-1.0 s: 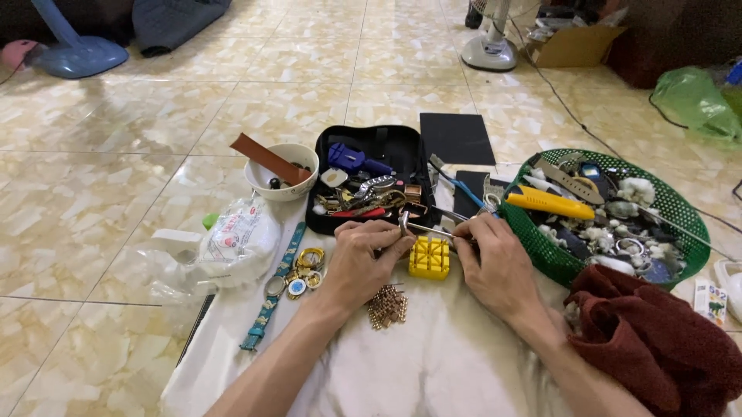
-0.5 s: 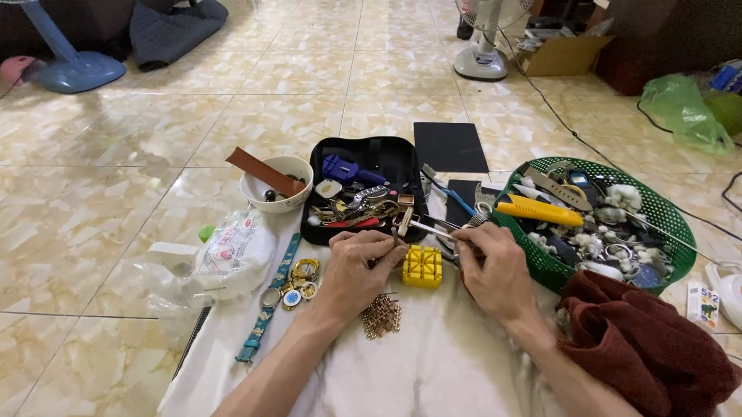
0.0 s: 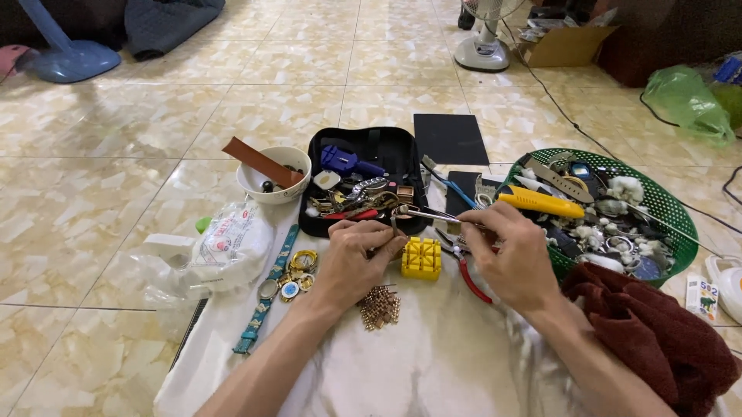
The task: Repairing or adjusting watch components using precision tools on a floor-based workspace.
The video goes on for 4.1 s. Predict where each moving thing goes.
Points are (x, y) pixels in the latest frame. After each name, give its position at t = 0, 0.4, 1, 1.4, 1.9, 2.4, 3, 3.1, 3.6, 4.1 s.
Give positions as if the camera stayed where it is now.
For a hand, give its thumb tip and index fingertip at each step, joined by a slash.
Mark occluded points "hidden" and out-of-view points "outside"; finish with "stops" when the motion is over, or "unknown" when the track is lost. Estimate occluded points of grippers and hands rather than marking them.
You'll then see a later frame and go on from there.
small metal watchmaker's hammer: (434, 215) (436, 201) (436, 197) (434, 195) (422, 216) (435, 191) (427, 201) (424, 203) (424, 206) (431, 194)
right hand: (467, 226)/(458, 221) (472, 214)/(460, 207) (478, 205)/(466, 198) (469, 206)/(459, 201) (457, 219)/(452, 215) (478, 198)/(468, 197) (466, 211)/(457, 210) (462, 213)/(452, 212) (466, 214)/(458, 214) (475, 203)/(467, 204)

